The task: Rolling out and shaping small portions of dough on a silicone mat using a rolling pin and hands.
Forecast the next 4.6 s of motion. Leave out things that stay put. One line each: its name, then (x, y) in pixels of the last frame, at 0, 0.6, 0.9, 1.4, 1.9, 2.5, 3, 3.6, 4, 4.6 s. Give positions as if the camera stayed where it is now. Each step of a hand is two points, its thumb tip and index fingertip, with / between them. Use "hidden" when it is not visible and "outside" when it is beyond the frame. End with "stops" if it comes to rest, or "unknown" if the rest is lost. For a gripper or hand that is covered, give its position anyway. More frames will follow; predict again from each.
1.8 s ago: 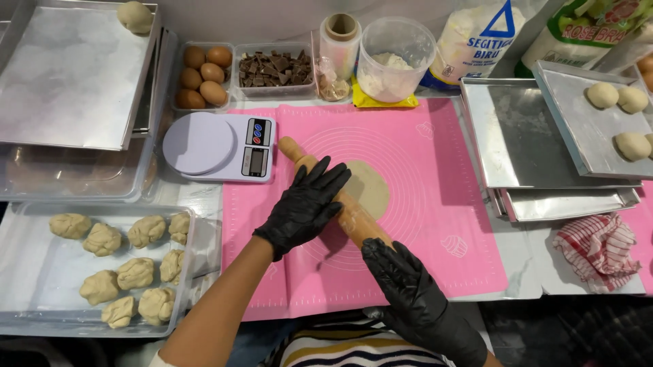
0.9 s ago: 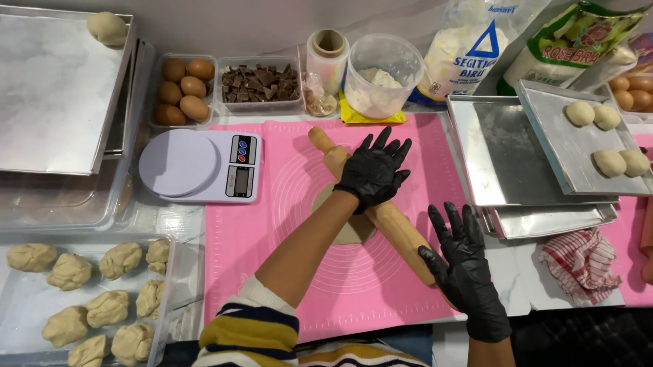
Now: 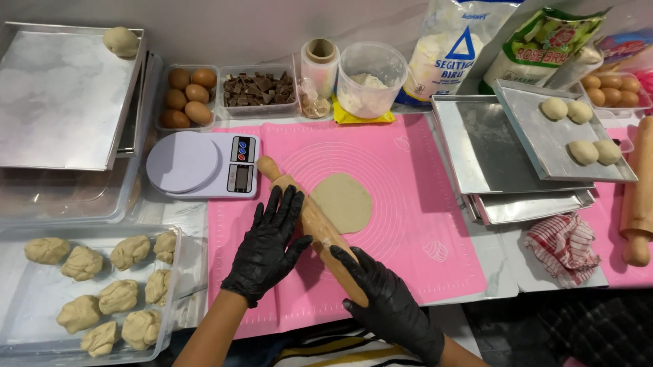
wooden rolling pin: (321, 236) (427, 196) (433, 182) (434, 183) (443, 181) stops
left hand: (308, 237)/(298, 194) (376, 204)/(362, 166) (379, 198)/(365, 161) (311, 205)/(289, 169) (317, 209)/(298, 172) (275, 83)/(268, 78) (260, 77)/(261, 70) (353, 192)/(349, 181) (338, 180)/(343, 173) (332, 179)/(329, 168)
right hand: (348, 303)/(339, 251) (428, 248)/(435, 203) (435, 229)/(437, 189) (434, 222)/(423, 205) (365, 137)/(358, 127) (374, 135)/(365, 127) (374, 132)/(367, 126) (373, 133)/(365, 127) (360, 139)/(353, 131) (343, 170)/(341, 156)

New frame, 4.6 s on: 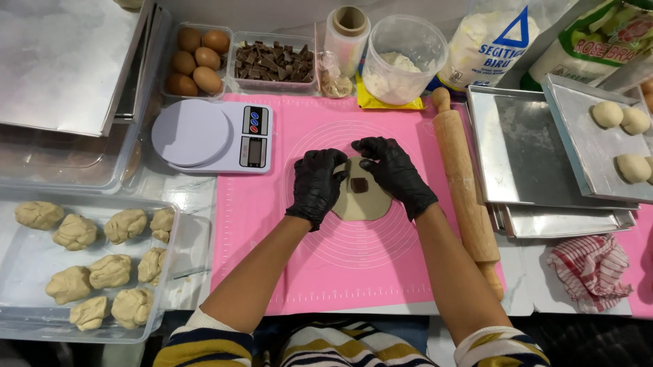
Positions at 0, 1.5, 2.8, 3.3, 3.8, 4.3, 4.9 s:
left hand: (346, 173)/(343, 160) (355, 207)/(352, 203) (358, 177)/(350, 178) (355, 175)/(351, 176) (354, 177)/(354, 166) (356, 179)/(355, 175) (318, 174)/(319, 166)
right hand: (358, 164)/(357, 149) (361, 173)/(359, 163) (360, 171)/(357, 163) (359, 183)/(360, 167) (358, 180)/(360, 171) (353, 182)/(352, 170) (356, 183)/(353, 172)

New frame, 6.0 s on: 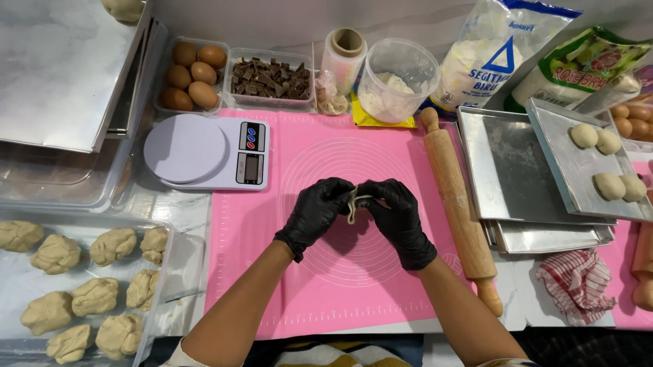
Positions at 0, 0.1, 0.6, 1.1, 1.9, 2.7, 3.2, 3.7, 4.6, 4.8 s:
pale dough portion: (355, 202) (356, 202) (355, 207) (368, 205) (363, 204) (359, 211) (359, 215) (350, 200) (345, 205) (343, 202)
left hand: (355, 195)/(354, 190) (355, 199)/(356, 189) (355, 208)/(351, 193) (358, 205)/(355, 193) (353, 204)/(354, 194) (353, 205)/(353, 199) (356, 208)/(354, 202) (346, 202)/(345, 195) (346, 188)/(343, 173) (340, 182)/(331, 165)
right hand: (356, 199)/(359, 185) (355, 197)/(359, 177) (353, 202)/(353, 179) (375, 183)/(374, 169) (370, 197)/(371, 187) (356, 191)/(360, 180) (354, 187)/(355, 179) (354, 200)/(356, 169) (348, 195)/(346, 182) (341, 194)/(343, 180)

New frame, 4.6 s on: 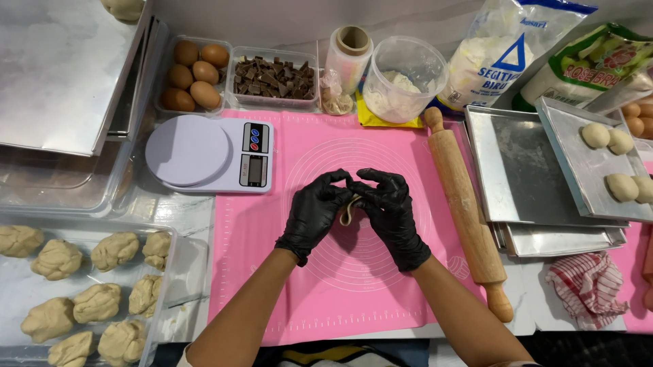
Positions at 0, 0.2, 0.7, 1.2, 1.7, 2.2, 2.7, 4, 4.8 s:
left hand: (352, 191)/(348, 175) (346, 185)/(336, 167) (347, 202)/(346, 188) (343, 194)/(340, 192) (341, 198)/(343, 187) (342, 194)/(340, 188) (340, 206)/(350, 198) (344, 202)/(345, 190) (349, 205)/(354, 187)
right hand: (354, 198)/(351, 184) (346, 197)/(348, 182) (353, 200)/(358, 187) (347, 205)/(351, 193) (348, 206)/(352, 193) (346, 209)/(349, 195) (348, 206)/(351, 197) (347, 215)/(351, 207) (352, 209)/(358, 183)

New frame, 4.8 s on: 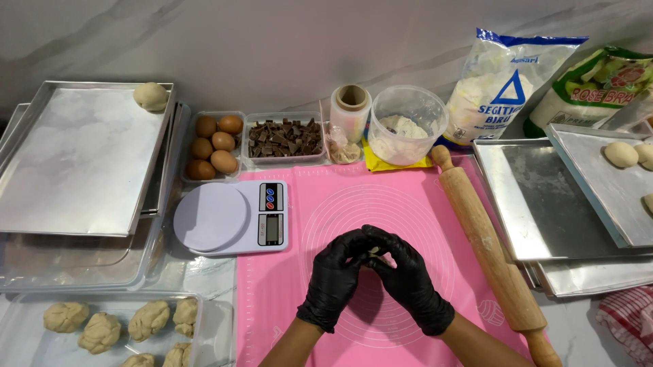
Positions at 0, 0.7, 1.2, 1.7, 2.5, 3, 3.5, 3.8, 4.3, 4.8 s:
pale dough portion: (371, 255) (372, 251) (369, 253) (365, 250) (362, 263) (366, 269) (359, 261) stops
left hand: (364, 253)/(367, 235) (367, 253)/(364, 242) (363, 258)/(357, 241) (361, 249)/(356, 241) (370, 264)/(364, 241) (375, 272)/(372, 245) (366, 272)/(365, 246) (363, 268)/(361, 244) stops
right hand: (367, 257)/(370, 231) (373, 246)/(377, 237) (371, 249)/(375, 242) (365, 252)/(369, 238) (359, 261)/(363, 250) (363, 261)/(361, 252) (402, 232)/(393, 237) (385, 248)/(374, 253) (371, 267)/(374, 261) (368, 266)/(369, 255)

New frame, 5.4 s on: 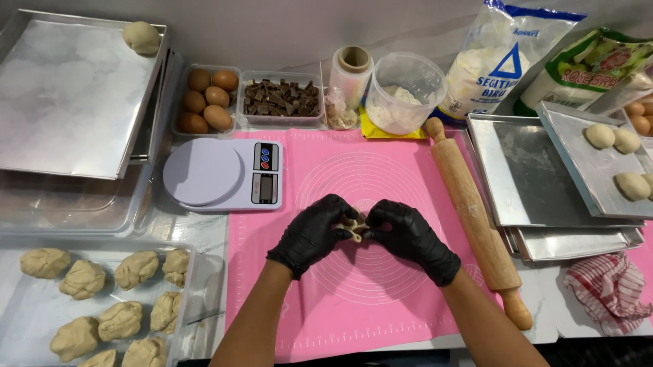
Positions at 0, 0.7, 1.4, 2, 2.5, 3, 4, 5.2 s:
left hand: (355, 237)/(358, 218) (353, 233)/(354, 218) (354, 235)/(355, 218) (357, 237)/(357, 219) (347, 228)/(340, 220) (351, 223)/(350, 195) (345, 235)/(345, 195) (319, 181)/(320, 175)
right hand: (362, 236)/(368, 228) (358, 236)/(362, 230) (367, 215)/(365, 209) (362, 221)/(364, 212) (362, 224)/(358, 217) (354, 221)/(355, 202) (353, 222)/(349, 214) (350, 229)/(347, 211)

